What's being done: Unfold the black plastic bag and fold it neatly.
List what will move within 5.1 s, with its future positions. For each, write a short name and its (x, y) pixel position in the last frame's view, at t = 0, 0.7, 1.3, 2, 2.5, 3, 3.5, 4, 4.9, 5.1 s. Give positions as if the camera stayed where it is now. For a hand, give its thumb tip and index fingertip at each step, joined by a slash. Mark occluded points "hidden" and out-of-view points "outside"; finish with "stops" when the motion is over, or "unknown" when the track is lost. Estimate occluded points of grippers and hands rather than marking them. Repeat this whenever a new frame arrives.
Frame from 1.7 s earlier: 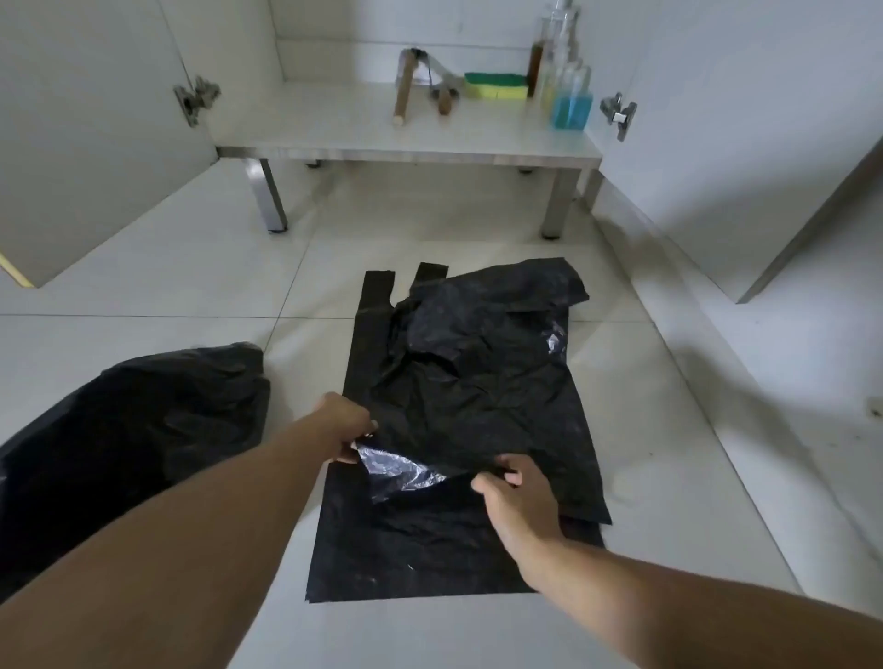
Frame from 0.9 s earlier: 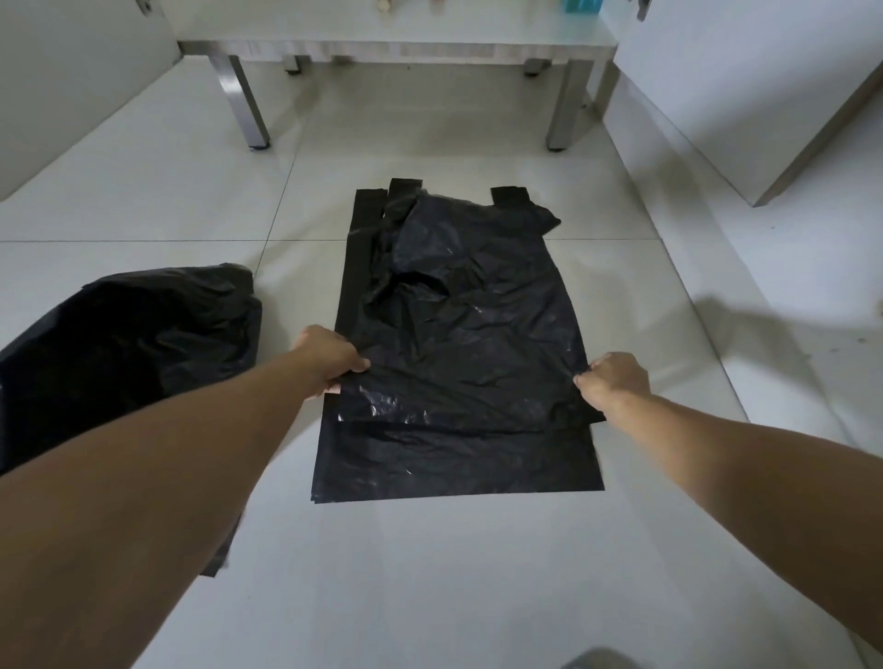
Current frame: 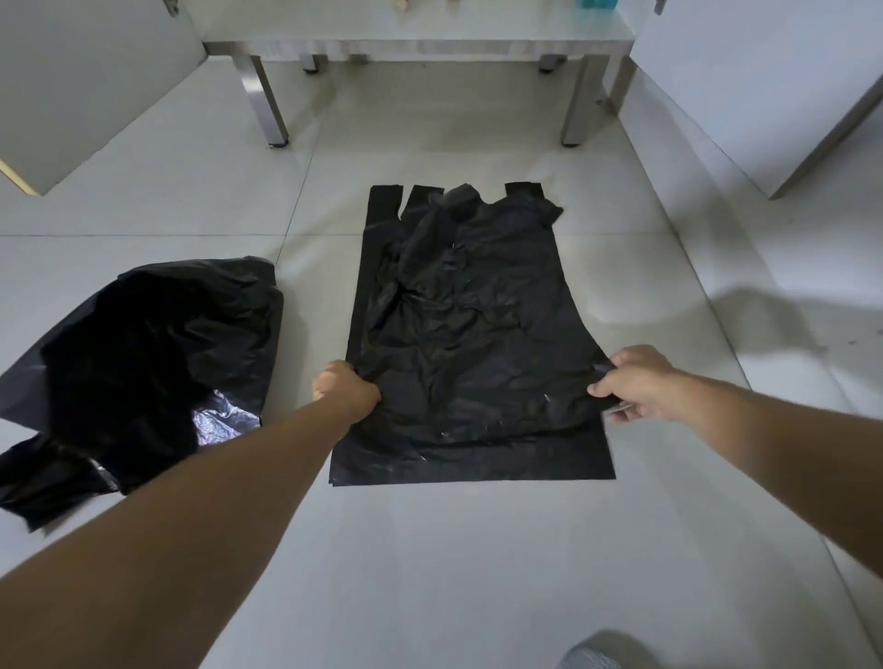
black plastic bag: (472, 328) (469, 340) (466, 345) (472, 348) (467, 350) (471, 351) (468, 345) stops
left hand: (378, 396)/(357, 383) (370, 437)/(343, 425) (360, 460)/(322, 443) (455, 366)/(447, 331) (440, 363)/(412, 319) (437, 357)/(410, 311) (436, 358)/(409, 312) (435, 355)/(404, 310) (445, 402)/(426, 358) (435, 412)/(413, 366)
right hand: (592, 395)/(599, 378) (587, 440)/(608, 407) (588, 463)/(613, 427) (506, 351)/(504, 326) (492, 350)/(500, 317) (410, 206)/(402, 205) (396, 224)/(390, 227) (431, 251)/(428, 230) (516, 394)/(525, 357) (517, 397)/(526, 358)

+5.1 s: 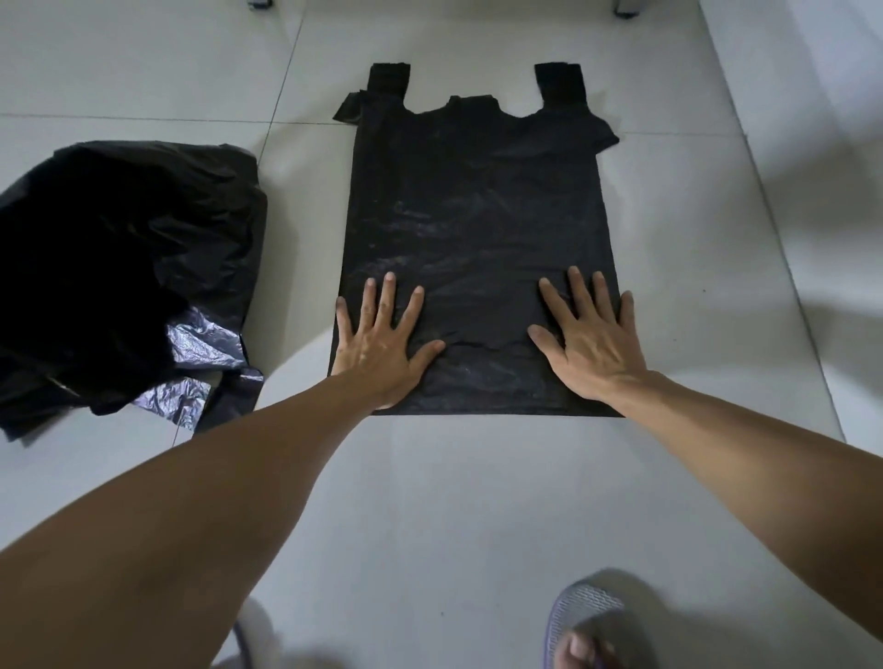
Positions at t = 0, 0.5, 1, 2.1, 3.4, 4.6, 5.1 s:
left hand: (441, 336)/(417, 283) (435, 332)/(415, 277) (435, 340)/(417, 284) (441, 231)/(429, 189) (465, 187)/(450, 142) (465, 185)/(449, 142) (459, 183)/(440, 142)
right hand: (535, 323)/(548, 280) (518, 335)/(525, 289) (536, 344)/(559, 299) (494, 218)/(505, 183) (564, 120)/(586, 107) (566, 77)/(560, 49) (500, 138)/(518, 108)

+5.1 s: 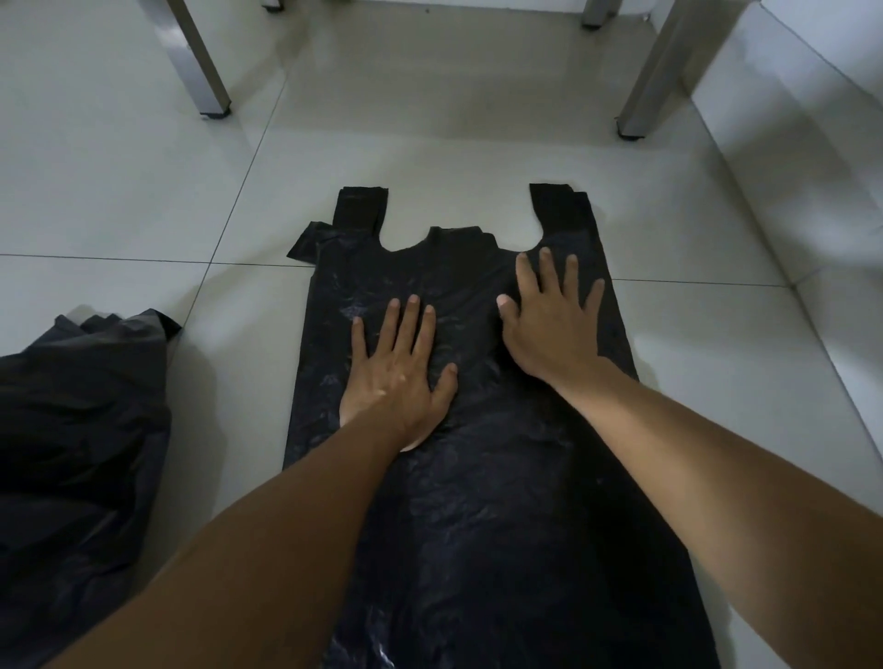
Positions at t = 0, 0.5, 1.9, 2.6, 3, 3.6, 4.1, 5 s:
black plastic bag: (476, 441) (472, 449) (447, 421) (450, 416) (451, 420) (451, 413) (454, 432) (471, 445)
left hand: (453, 360)/(426, 300) (434, 357)/(410, 300) (347, 203)/(338, 202) (293, 177)/(290, 184) (377, 220)/(337, 217) (374, 257)/(338, 226) (410, 318)/(385, 269) (413, 319)/(385, 266)
right hand: (503, 293)/(523, 253) (482, 328)/(501, 286) (445, 323)/(473, 279) (445, 322)/(473, 280) (445, 323)/(473, 280) (445, 323)/(473, 281) (445, 324)/(471, 281) (565, 277)/(595, 248)

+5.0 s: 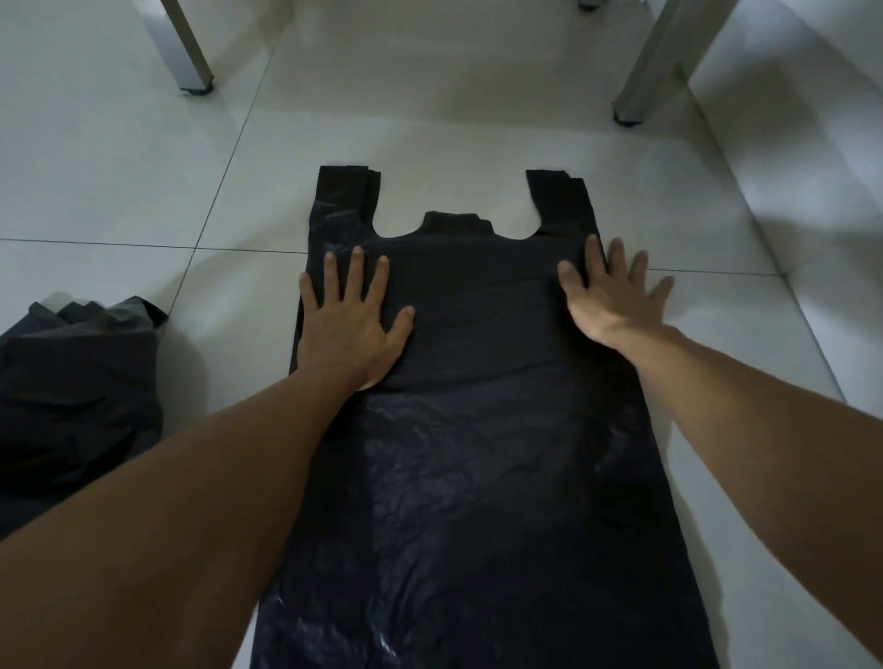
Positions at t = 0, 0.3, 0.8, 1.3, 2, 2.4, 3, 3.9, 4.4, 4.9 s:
black plastic bag: (469, 435) (467, 441) (469, 445) (475, 443) (473, 454) (474, 459) (478, 467) (474, 490) stops
black plastic bag: (72, 400) (72, 400) (72, 400) (72, 400) (72, 400) (72, 400) (72, 400) outside outside outside
left hand: (410, 308)/(380, 253) (392, 302)/(370, 282) (394, 324)/(364, 275) (434, 451)/(417, 384) (437, 592)/(415, 492) (372, 597)/(343, 497) outside/(371, 573) outside outside outside
right hand: (564, 265)/(593, 236) (508, 364)/(525, 312) (572, 356)/(599, 312) (532, 438)/(543, 379) (536, 567)/(549, 482) (601, 566)/(615, 482) outside/(613, 552) outside/(95, 479) outside outside

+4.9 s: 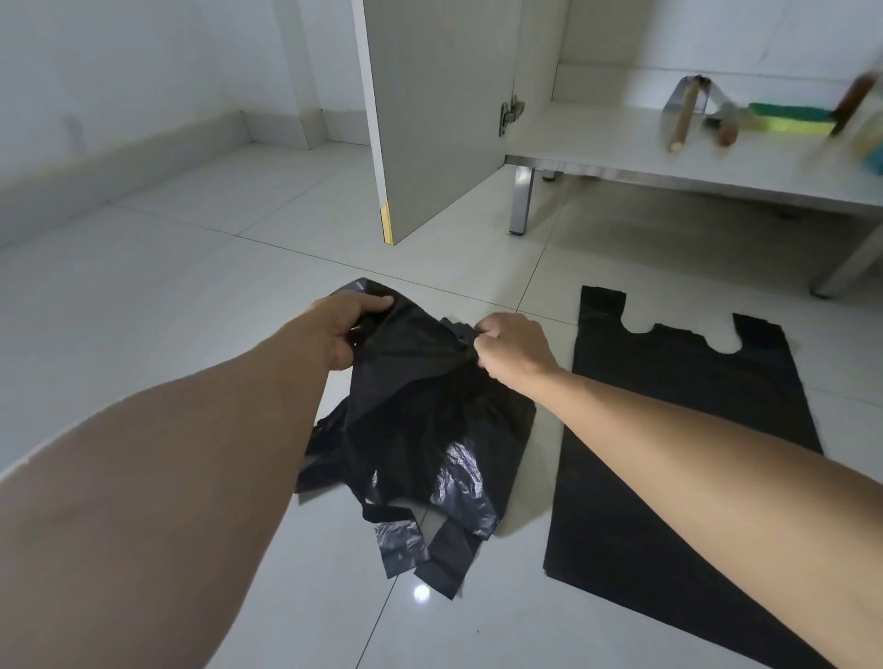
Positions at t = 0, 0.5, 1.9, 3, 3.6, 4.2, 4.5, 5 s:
black plastic bag: (428, 407) (432, 373) (837, 133) (654, 424) (657, 416) (657, 433) (658, 420) (643, 456)
left hand: (397, 310)/(392, 308) (420, 274)/(447, 276) (731, 100)/(738, 100) (629, 445)/(624, 422) (610, 445)/(616, 442) (600, 435)/(599, 465) (589, 406)/(569, 441) (574, 486)/(574, 460)
right hand: (491, 348)/(474, 355) (495, 291)/(494, 238) outside (809, 552)/(782, 534) (857, 558)/(866, 527) (818, 599)/(832, 560) (862, 581)/outside outside/(846, 625)

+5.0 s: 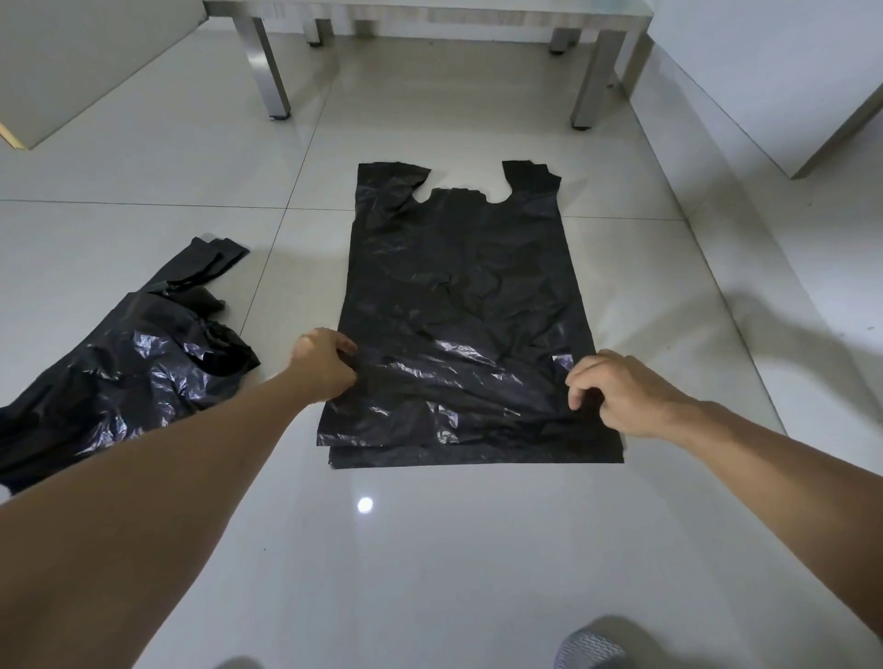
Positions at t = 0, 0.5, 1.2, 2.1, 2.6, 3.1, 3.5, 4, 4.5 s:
left hand: (350, 375)/(352, 350) (427, 413)/(388, 349) (440, 422)/(399, 362) (463, 399)/(430, 348) (459, 406)/(424, 353) (415, 409)/(370, 359) (453, 386)/(427, 340) (429, 391)/(407, 349) (429, 342)/(407, 302)
right hand: (617, 398)/(577, 407) (565, 367)/(601, 355) (584, 385)/(614, 368) (552, 391)/(553, 375) (507, 393)/(531, 350) (535, 388)/(561, 348) (498, 387)/(511, 345) (535, 387)/(547, 348) (505, 333)/(521, 298)

